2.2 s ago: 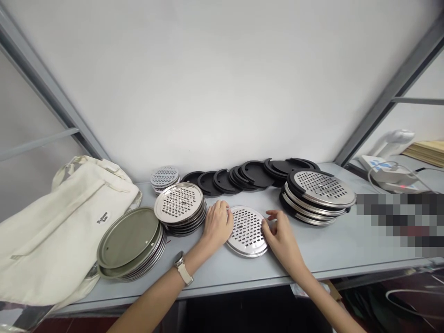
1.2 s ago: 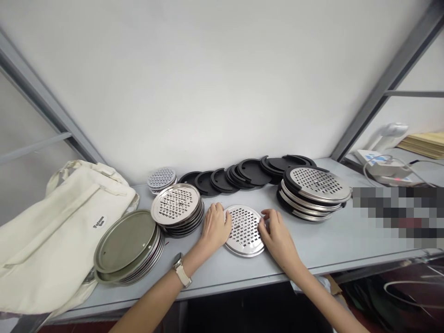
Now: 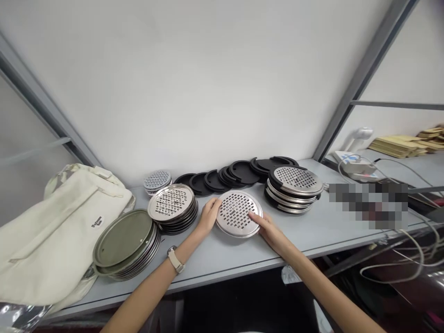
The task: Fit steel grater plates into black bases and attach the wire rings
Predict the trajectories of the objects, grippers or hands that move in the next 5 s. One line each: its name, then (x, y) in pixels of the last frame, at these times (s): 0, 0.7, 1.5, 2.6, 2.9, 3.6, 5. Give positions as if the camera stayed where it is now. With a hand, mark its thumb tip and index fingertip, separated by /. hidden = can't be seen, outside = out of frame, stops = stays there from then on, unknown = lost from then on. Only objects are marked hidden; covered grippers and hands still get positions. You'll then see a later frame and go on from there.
round steel grater plate: (239, 214) (243, 210) (244, 212) (246, 212) (243, 213) (243, 213) (254, 219)
black round base: (264, 166) (264, 166) (264, 166) (263, 166) (261, 167) (248, 168) (229, 215)
left hand: (221, 198)/(221, 207) (213, 188)/(212, 181) (221, 189)/(221, 182) (258, 166)/(253, 166) (260, 166)/(256, 166) (243, 155)/(239, 155) (220, 199)/(224, 200)
right hand: (249, 212)/(243, 211) (254, 209)/(252, 215) (253, 210)/(253, 217) (252, 210)/(249, 213) (251, 210)/(248, 212) (251, 211)/(249, 216) (266, 210)/(261, 208)

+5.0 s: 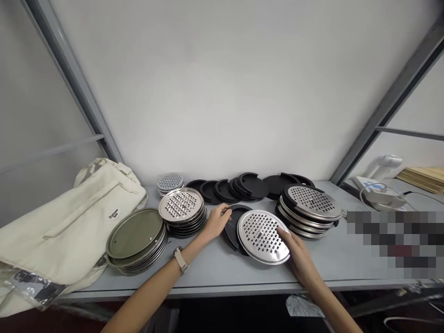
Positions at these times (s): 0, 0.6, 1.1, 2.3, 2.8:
round steel grater plate: (264, 236) (254, 240) (253, 241) (255, 237) (255, 237)
black round base: (237, 228) (239, 231) (240, 232) (252, 241) (252, 240)
left hand: (230, 209)/(233, 211) (227, 210)/(229, 219) (230, 209)/(237, 211) (241, 219)/(241, 209) (239, 215)/(238, 206)
right hand: (277, 228)/(272, 226) (272, 233)/(269, 227) (256, 253)/(262, 221) (256, 259)/(262, 223) (253, 261)/(262, 222)

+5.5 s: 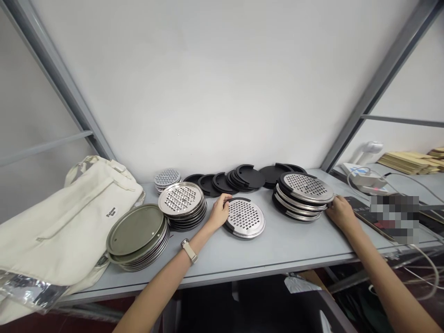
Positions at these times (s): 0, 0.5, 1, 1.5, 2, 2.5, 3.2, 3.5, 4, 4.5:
small wire ring: hidden hidden hidden hidden hidden (337, 196) (245, 208) stops
left hand: (227, 203)/(233, 198) (227, 203)/(232, 198) (227, 203)/(232, 199) (227, 203)/(232, 199) (227, 203)/(232, 199) (227, 203)/(232, 199) (246, 208)/(246, 208) (247, 210)/(247, 212) stops
right hand: (328, 203)/(326, 205) (337, 199)/(334, 197) (341, 197)/(345, 193) (333, 200)/(332, 201) (326, 201)/(327, 203) (342, 194)/(346, 195) (249, 209)/(249, 210) (271, 211)/(267, 210) (273, 225)/(273, 222) (275, 233)/(279, 238)

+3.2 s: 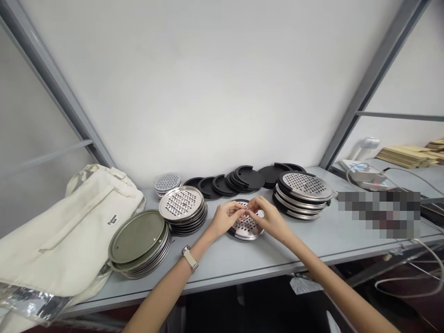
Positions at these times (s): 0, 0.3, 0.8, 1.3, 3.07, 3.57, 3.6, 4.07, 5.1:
right hand: (249, 211)/(250, 212) (271, 212)/(267, 211) (274, 226)/(274, 223) (277, 234)/(281, 239) unknown

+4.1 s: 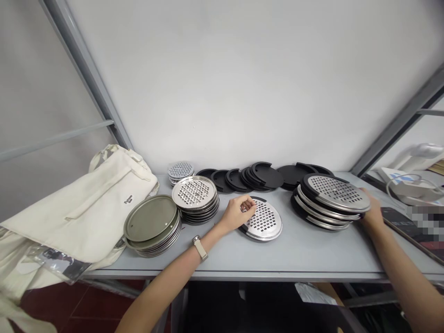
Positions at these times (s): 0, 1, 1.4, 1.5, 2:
small wire ring: hidden (366, 187) (362, 187) (365, 189) (375, 194)

